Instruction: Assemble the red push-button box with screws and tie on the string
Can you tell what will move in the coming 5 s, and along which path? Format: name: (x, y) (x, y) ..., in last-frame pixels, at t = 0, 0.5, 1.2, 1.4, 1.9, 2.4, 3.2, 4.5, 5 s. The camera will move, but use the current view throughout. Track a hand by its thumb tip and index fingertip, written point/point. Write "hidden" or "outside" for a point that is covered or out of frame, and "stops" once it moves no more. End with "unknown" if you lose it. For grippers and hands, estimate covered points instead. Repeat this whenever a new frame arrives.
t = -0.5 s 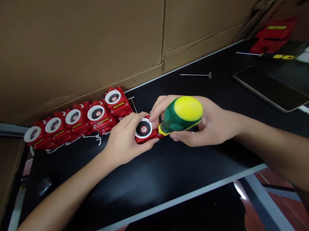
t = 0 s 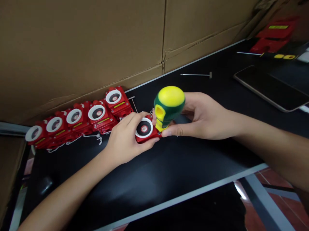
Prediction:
green and yellow screwdriver: (166, 112) (159, 121) (162, 106) (164, 105) (165, 107) (164, 108) (161, 111) (167, 115) (164, 110)
left hand: (156, 137)/(149, 121) (156, 137)/(149, 120) (153, 133)/(145, 115) (153, 133)/(145, 116) (153, 133)/(146, 115) (153, 133)/(145, 115) (153, 134)/(147, 117) stops
right hand: (162, 146)/(159, 124) (169, 142)/(161, 136) (161, 135)/(154, 123) (163, 135)/(156, 121) (155, 137)/(150, 123) (159, 136)/(157, 123) (163, 135)/(161, 126) (157, 147)/(158, 118) (162, 140)/(161, 125)

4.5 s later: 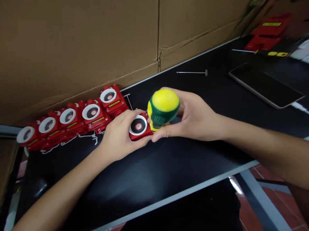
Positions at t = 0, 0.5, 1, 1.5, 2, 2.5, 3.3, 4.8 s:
green and yellow screwdriver: (161, 114) (157, 109) (158, 105) (160, 112) (160, 104) (176, 73) (171, 94) (171, 94)
right hand: (151, 146)/(152, 117) (156, 138)/(155, 124) (157, 130)/(147, 119) (147, 138)/(158, 117) (143, 134)/(163, 109) (162, 86)/(167, 86) (168, 129)/(173, 126) (160, 96)/(156, 100)

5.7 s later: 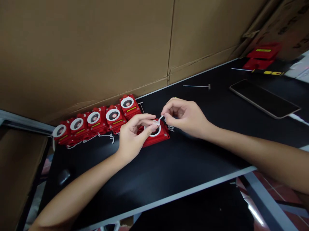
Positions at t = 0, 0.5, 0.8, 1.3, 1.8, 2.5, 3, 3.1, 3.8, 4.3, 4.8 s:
white string: (161, 120) (163, 119) (163, 123) (160, 129) (160, 130) (160, 131) (160, 131) (160, 130) (160, 131) (160, 131) (160, 135)
left hand: (158, 126)/(155, 119) (159, 130)/(159, 128) (159, 130)/(158, 130) (160, 132)/(158, 133) (160, 131)/(158, 133) (161, 132)/(157, 134) (162, 132)/(158, 133) (162, 132)/(158, 131) (159, 132)/(160, 133) (162, 134)/(156, 133) (157, 132)/(161, 132)
right hand: (163, 118)/(162, 117) (167, 116)/(167, 114) (166, 122)/(171, 117) (165, 137)/(168, 134) (163, 136)/(167, 135) (162, 136)/(165, 135) (161, 135)/(163, 130) (160, 136)/(162, 129) (160, 132)/(161, 132) (161, 131)/(161, 131) (163, 135)/(163, 133)

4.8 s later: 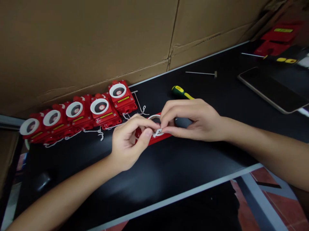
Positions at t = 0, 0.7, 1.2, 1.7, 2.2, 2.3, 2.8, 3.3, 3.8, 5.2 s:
green and yellow screwdriver: (188, 96) (188, 96) (188, 96) (188, 96) (189, 100) (200, 85) (220, 100) (219, 100) (220, 100) (220, 103)
white string: (158, 133) (163, 135) (163, 137) (163, 129) (162, 122) (161, 120) (151, 118) (150, 117) stops
small silver screw: hidden hidden hidden hidden (151, 126) (150, 125) (146, 120) (146, 120) (145, 118) (144, 117)
left hand: (156, 130)/(160, 130) (163, 133)/(160, 135) (163, 134)/(163, 135) (159, 131)/(156, 134) (154, 123)/(150, 127) (153, 121)/(148, 125) (148, 118)/(145, 120) (148, 117)/(146, 118) stops
right hand: (162, 133)/(162, 131) (162, 137)/(162, 133) (161, 138)/(163, 132) (167, 125)/(169, 122) (179, 98)/(183, 95) (182, 88)/(192, 85) (206, 106)/(209, 101) (201, 107)/(204, 101) (198, 107)/(203, 100) (197, 108)/(204, 105)

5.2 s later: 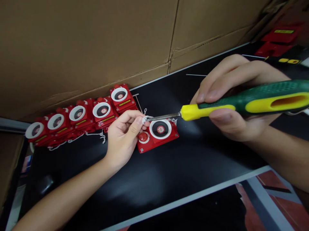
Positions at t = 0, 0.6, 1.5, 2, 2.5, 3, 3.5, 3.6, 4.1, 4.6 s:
green and yellow screwdriver: (220, 107) (220, 117) (209, 124) (204, 92) (217, 67) (226, 64) (217, 79) (217, 78) (226, 77) (250, 68)
red push-button box: (157, 135) (157, 135) (157, 135) (157, 135) (158, 133) (155, 125) (153, 124) (153, 125) (154, 125) (153, 122)
white string: (151, 118) (150, 114) (154, 114) (157, 116) (169, 105) (185, 105) (181, 118) (181, 119) (182, 119) (188, 118)
small silver screw: (145, 120) (143, 114) (142, 114) (148, 113) (168, 95) (188, 97) (179, 119) (179, 119) (180, 120) (183, 119)
left hand: (150, 118)/(145, 119) (147, 115)/(141, 115) (147, 115)/(140, 116) (154, 127)/(147, 115) (162, 145)/(154, 122) (153, 139)/(144, 116) (152, 139)/(141, 113) (153, 140)/(142, 114) (154, 140)/(143, 114) (152, 136)/(141, 114)
right hand: (197, 112)/(204, 109) (186, 125)/(193, 115) (180, 120)/(201, 91) (202, 76)/(205, 96) (226, 35)/(208, 59) (237, 27)/(218, 51) (213, 50)/(208, 66) (217, 49)/(210, 66) (224, 45)/(220, 64) (258, 41)/(255, 41)

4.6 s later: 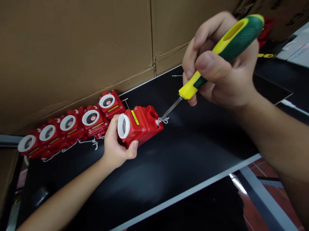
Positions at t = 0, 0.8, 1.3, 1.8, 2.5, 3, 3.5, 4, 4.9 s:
green and yellow screwdriver: (203, 74) (189, 78) (187, 100) (191, 101) (194, 101) (194, 104) (195, 104) (193, 103) (193, 107)
left hand: (140, 139)/(129, 119) (148, 138)/(131, 116) (146, 131)/(130, 116) (148, 134)/(134, 117) stops
right hand: (196, 54)/(207, 49) (196, 70)/(196, 56) (191, 108)/(191, 97) (188, 92)/(190, 97) (194, 98)/(192, 95) (192, 113)/(192, 102) (192, 106)/(188, 98) (191, 116)/(192, 103) (190, 118)/(193, 106)

